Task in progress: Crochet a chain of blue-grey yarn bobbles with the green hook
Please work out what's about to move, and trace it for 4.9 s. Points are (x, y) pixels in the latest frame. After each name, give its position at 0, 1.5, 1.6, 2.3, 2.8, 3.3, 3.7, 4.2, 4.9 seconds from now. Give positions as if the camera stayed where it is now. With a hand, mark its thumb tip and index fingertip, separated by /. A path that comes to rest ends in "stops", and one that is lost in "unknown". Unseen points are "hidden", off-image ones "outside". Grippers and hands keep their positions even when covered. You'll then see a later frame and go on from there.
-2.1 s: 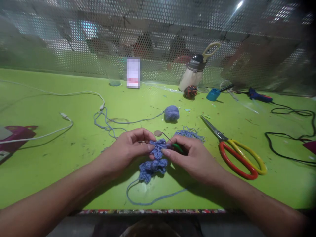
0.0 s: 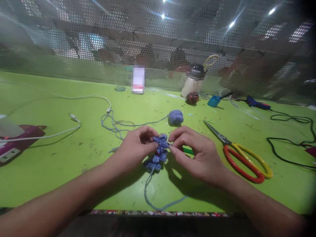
blue-grey crocheted bobble chain: (158, 153) (162, 169) (165, 163) (163, 162) (164, 160) (165, 165) stops
left hand: (163, 145)/(159, 139) (165, 146)/(169, 148) (164, 143)/(165, 145) (167, 145)/(164, 148) (167, 144)/(164, 146) (167, 148)/(167, 151) (170, 150)/(168, 152) (172, 155)/(172, 151) (165, 159)/(171, 149)
right hand: (172, 148)/(177, 156) (167, 138)/(169, 143) (170, 135)/(170, 140) (165, 155)/(159, 142) (167, 154)/(160, 143) (163, 147)/(164, 147) (168, 143)/(168, 149) (171, 141)/(172, 147) (171, 142)/(175, 147)

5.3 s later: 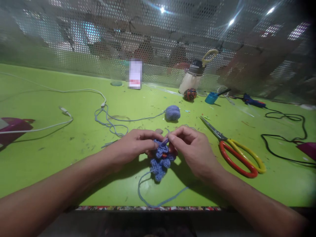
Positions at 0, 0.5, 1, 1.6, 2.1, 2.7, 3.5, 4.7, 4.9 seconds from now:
left hand: (161, 148)/(168, 144) (164, 152)/(167, 149) (160, 142)/(168, 150) (162, 156)/(172, 149) (159, 154)/(169, 142) (160, 153)/(167, 137) (163, 147)/(165, 139) (162, 141)/(162, 138) (161, 141)/(161, 137)
right hand: (167, 136)/(171, 142) (167, 135)/(171, 142) (166, 136)/(170, 142) (168, 133)/(170, 140) (172, 136)/(172, 142) (162, 148)/(163, 133) (165, 142)/(164, 138) (162, 148)/(160, 135) (162, 150)/(160, 141)

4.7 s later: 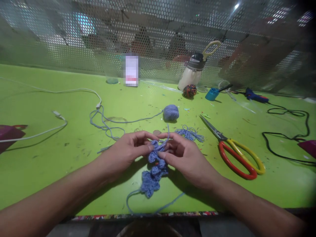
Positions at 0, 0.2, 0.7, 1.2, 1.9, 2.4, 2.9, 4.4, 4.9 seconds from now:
blue-grey crocheted bobble chain: (155, 169) (154, 168) (155, 171) (155, 171) (155, 169) (155, 170) (154, 167) (158, 182) (156, 184)
left hand: (158, 147)/(159, 143) (158, 146)/(158, 142) (160, 149)/(164, 149) (160, 151)/(166, 146) (158, 160)/(164, 144) (161, 153)/(160, 154) (160, 142)/(153, 149) (162, 159)/(162, 164) (160, 158)/(160, 167)
right hand: (158, 154)/(157, 139) (159, 156)/(157, 146) (162, 150)/(163, 152) (164, 149)/(164, 151) (166, 147)/(164, 145) (167, 148)/(164, 139) (167, 147)/(164, 137) (164, 149)/(162, 143) (160, 154)/(158, 151)

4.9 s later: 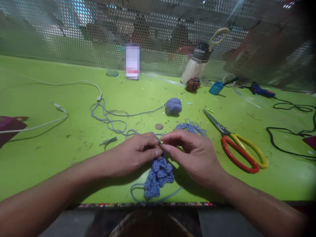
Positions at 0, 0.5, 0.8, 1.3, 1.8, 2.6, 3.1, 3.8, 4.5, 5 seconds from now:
left hand: (163, 151)/(162, 159) (165, 152)/(163, 158) (163, 150)/(160, 159) (162, 152)/(162, 159) (161, 150)/(161, 158) (162, 151)/(161, 157) (158, 149)/(163, 154) (158, 148)/(166, 152) (159, 148)/(167, 150) (159, 146)/(160, 151)
right hand: (163, 146)/(160, 143) (161, 146)/(160, 145) (167, 139)/(164, 140) (165, 149)/(164, 155) (166, 149)/(166, 156) (163, 154)/(161, 160) (168, 146)/(167, 154) (163, 155)/(163, 156) (163, 154)/(165, 154) (165, 154)/(166, 155)

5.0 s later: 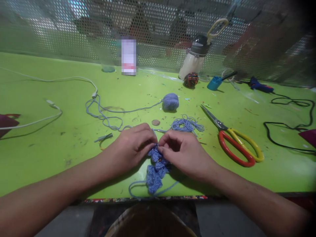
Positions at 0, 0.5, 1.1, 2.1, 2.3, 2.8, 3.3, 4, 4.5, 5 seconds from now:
blue-grey crocheted bobble chain: (157, 168) (158, 168) (157, 169) (158, 168) (160, 168) (159, 173) (157, 171) (154, 176) (157, 172) (154, 175)
left hand: (155, 142)/(156, 147) (155, 142)/(157, 146) (154, 145)/(156, 149) (153, 143)/(154, 148) (154, 147)/(155, 152) (159, 151)/(156, 154) (161, 150)/(156, 150) (154, 151)/(155, 154) (158, 150)/(155, 151) (155, 150)/(152, 149)
right hand: (161, 150)/(161, 151) (157, 147)/(158, 148) (164, 146)/(164, 151) (165, 146)/(162, 151) (170, 151)/(169, 158) (169, 154)/(168, 159) (165, 151)/(164, 156) (160, 154)/(159, 158) (161, 148)/(160, 154) (158, 151)/(154, 156)

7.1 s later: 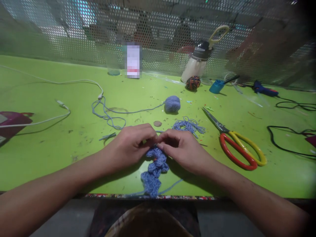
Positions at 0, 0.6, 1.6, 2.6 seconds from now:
left hand: (154, 142)/(155, 148) (155, 141)/(161, 129) (156, 140)/(164, 139) (149, 145)/(153, 147)
right hand: (159, 146)/(155, 147) (159, 146)/(157, 148) (160, 145)/(155, 144) (167, 144)/(167, 147)

